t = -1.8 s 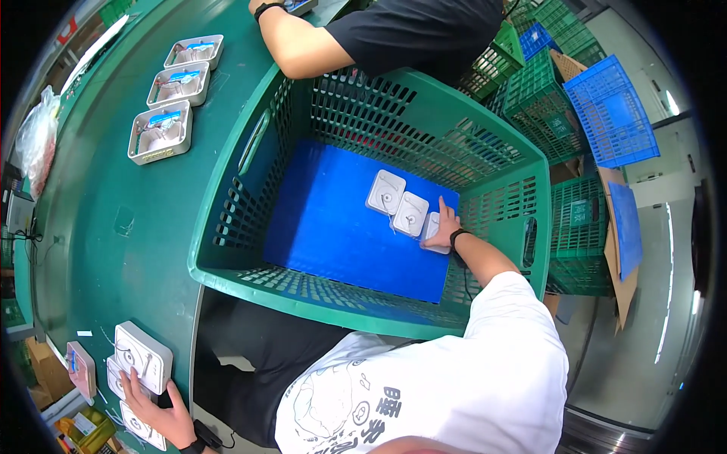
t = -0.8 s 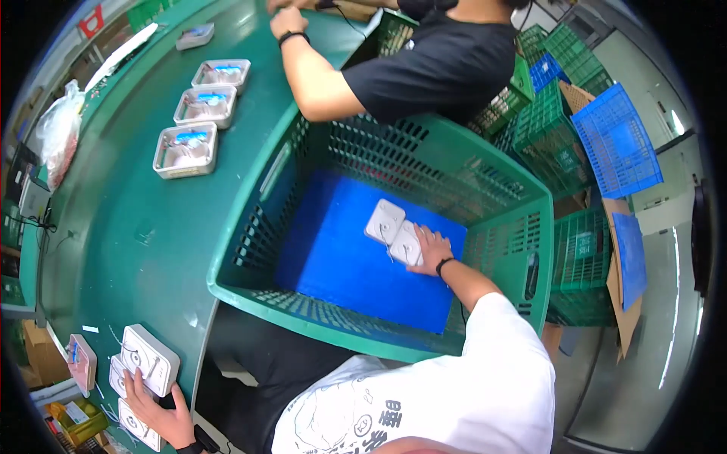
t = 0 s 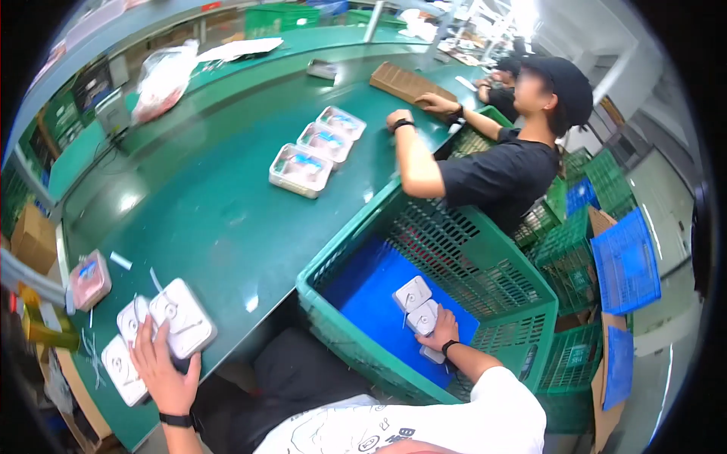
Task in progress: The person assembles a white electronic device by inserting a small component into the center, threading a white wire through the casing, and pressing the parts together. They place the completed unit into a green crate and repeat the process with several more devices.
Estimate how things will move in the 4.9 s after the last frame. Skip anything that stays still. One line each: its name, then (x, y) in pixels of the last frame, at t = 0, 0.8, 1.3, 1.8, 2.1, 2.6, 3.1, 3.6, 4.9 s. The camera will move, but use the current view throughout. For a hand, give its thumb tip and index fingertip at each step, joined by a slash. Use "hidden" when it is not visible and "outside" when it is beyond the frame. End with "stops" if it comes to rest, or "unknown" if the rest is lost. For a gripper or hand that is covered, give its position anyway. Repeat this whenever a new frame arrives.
white square device with pink casing: (425, 318) (223, 231) (217, 260) (205, 247) (196, 235) (193, 239) stops
left hand: (190, 353)/(163, 318) (200, 346)/(174, 311) (205, 310)/(176, 270) (230, 276)/(191, 197) (225, 266)/(177, 193) (223, 263)/(178, 201) (222, 260)/(183, 208) stops
right hand: (421, 336)/(445, 304) (243, 260)/(257, 200) (231, 259)/(232, 217) (218, 225)/(213, 217) (219, 222)/(215, 212) (218, 225)/(219, 216) (215, 224)/(217, 212) (218, 224)/(217, 212) (217, 227)/(217, 221)

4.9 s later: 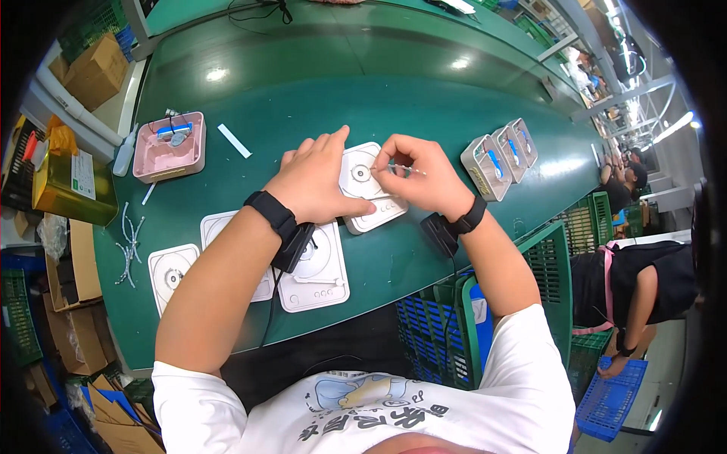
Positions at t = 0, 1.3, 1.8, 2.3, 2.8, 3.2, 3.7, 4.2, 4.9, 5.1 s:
white square device with pink casing: (370, 187) (381, 190) (391, 185) (382, 191) (384, 188) (378, 191) (368, 191) (381, 192) stops
left hand: (368, 211)/(339, 133) (381, 221)/(374, 169) (365, 194)/(355, 144) (342, 171)/(329, 167) (344, 177)/(333, 180) (342, 174)/(338, 166) (356, 170)/(351, 160) (365, 182)/(352, 165) (371, 190)/(348, 166) (373, 186)/(347, 164)
right hand: (381, 175)/(384, 169) (403, 161)/(399, 156) (374, 162)/(373, 141) (384, 177)/(366, 163) (378, 182)/(355, 168) (378, 179)/(359, 171) (357, 190)/(367, 187) (387, 186)/(390, 180) (383, 181)/(380, 170) (384, 182)/(380, 172)

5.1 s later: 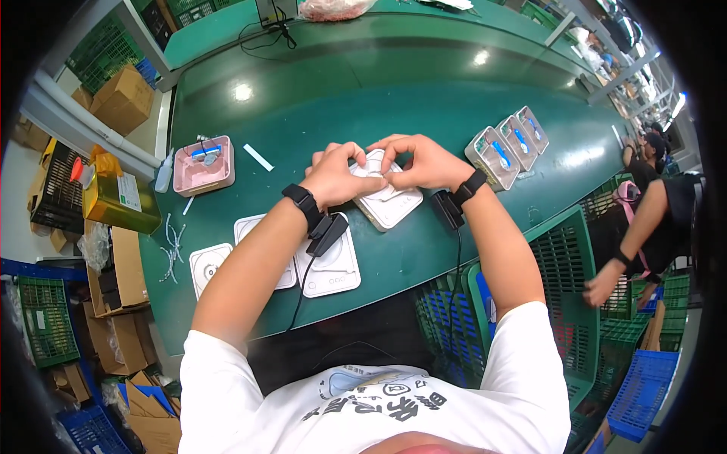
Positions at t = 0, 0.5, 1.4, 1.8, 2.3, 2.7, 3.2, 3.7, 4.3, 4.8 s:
white square device with pink casing: (384, 188) (366, 184) (367, 176) (362, 177) (358, 150) (402, 172) (476, 150) (496, 133) stops
white square device with pink casing: (327, 257) (327, 257) (327, 257) (327, 257) (327, 257) (327, 257) (327, 257) (325, 256) (341, 208) (343, 211)
left hand: (383, 185)/(359, 168) (363, 176)/(361, 162) (363, 178)/(358, 176) (363, 177)/(350, 152) (338, 123)/(355, 132) (355, 139)/(361, 161) (362, 147)/(359, 159) (312, 116)/(314, 134) (308, 122)/(307, 129) (350, 174)/(345, 171)
right hand: (392, 181)/(388, 171) (388, 180)/(398, 172) (388, 177)/(396, 176) (386, 180)/(394, 178) (373, 182)/(360, 127) (396, 206)/(401, 159) (474, 141)/(489, 133) (353, 288)/(318, 214) (352, 182)/(357, 169) (357, 191)/(364, 180)

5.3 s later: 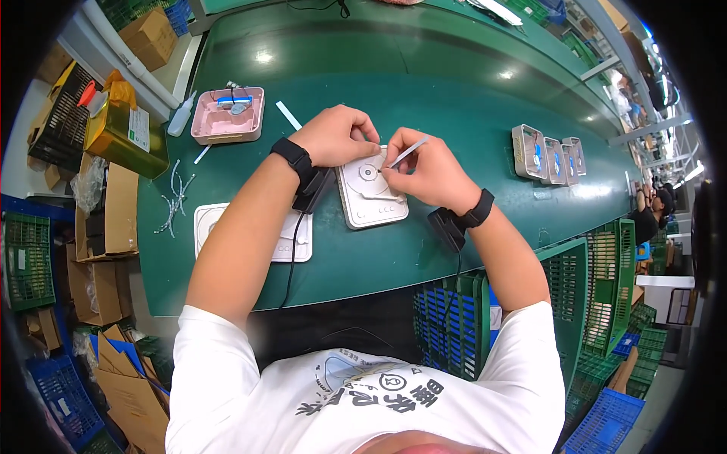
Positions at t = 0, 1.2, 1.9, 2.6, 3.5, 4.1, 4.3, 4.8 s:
left hand: (375, 150)/(368, 145) (375, 152)/(368, 145) (361, 161)/(357, 157) (343, 176)/(337, 171) (355, 173)/(352, 169) (362, 179)/(352, 170) (359, 174)/(354, 170) (356, 173)/(353, 169)
right hand: (386, 175)/(392, 166) (388, 175)/(394, 167) (380, 176)/(383, 160) (391, 181)/(375, 166) (372, 195)/(370, 189) (386, 193)/(386, 186) (383, 191)/(383, 186) (390, 191)/(388, 187)

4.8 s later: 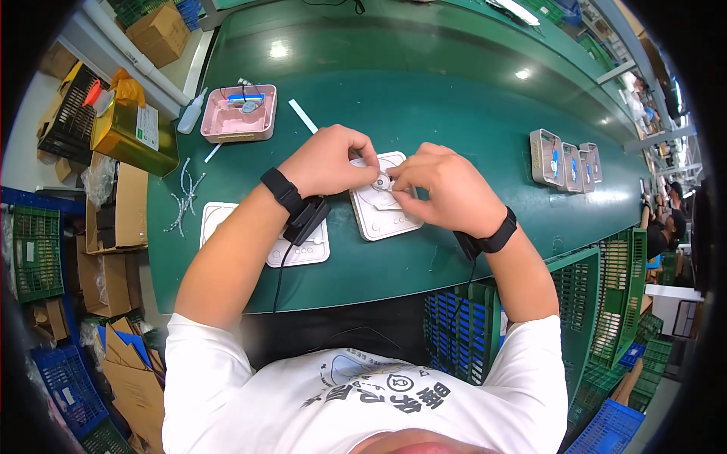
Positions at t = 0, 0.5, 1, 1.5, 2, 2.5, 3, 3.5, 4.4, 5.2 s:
white square device with pink casing: (385, 197) (384, 198) (384, 197) (385, 198) (389, 199) (392, 197) (393, 185) (378, 183) stops
left hand: (371, 175)/(368, 170) (371, 180)/(366, 174) (369, 187)/(368, 178) (376, 192)/(367, 178) (376, 194)/(363, 179) (387, 194)/(363, 179) (379, 171)/(372, 159) (378, 183)/(373, 175) (382, 174)/(378, 158) (386, 202)/(397, 135)
right hand: (406, 195)/(404, 191) (403, 194)/(401, 189) (401, 194)/(398, 188) (399, 191)/(404, 186) (401, 195)/(404, 187) (401, 194)/(401, 185) (402, 181)/(405, 165) (395, 173)/(406, 167) (396, 175)/(407, 167) (400, 158)/(416, 153)

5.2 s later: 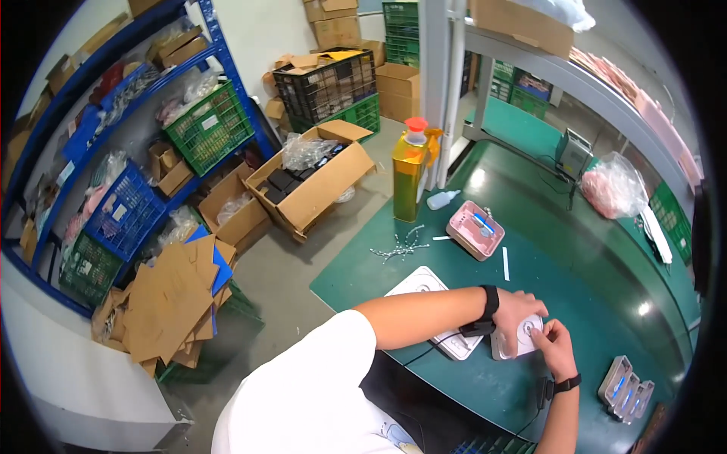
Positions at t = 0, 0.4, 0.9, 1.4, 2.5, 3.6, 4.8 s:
white square device with pink casing: (519, 337) (533, 341) (564, 319) (604, 380) stops
white square device with pink casing: (457, 336) (457, 336) (457, 336) (457, 336) (510, 338) (501, 351) (499, 349)
narrow white adhesive strip: (505, 263) (505, 263) (505, 263) (505, 263) (505, 263) (510, 276) (560, 304)
left hand: (509, 354)/(543, 316) (524, 356)/(556, 316) (540, 265)/(542, 298) (527, 233)/(531, 253) (514, 315)/(519, 311) (514, 254)/(515, 252) (537, 301)/(534, 299)
right hand: (535, 333)/(545, 336) (560, 333)/(561, 329) (530, 340)/(565, 301) (546, 348)/(566, 336) (522, 322)/(529, 318) (503, 340)/(512, 318) (541, 306)/(539, 309)

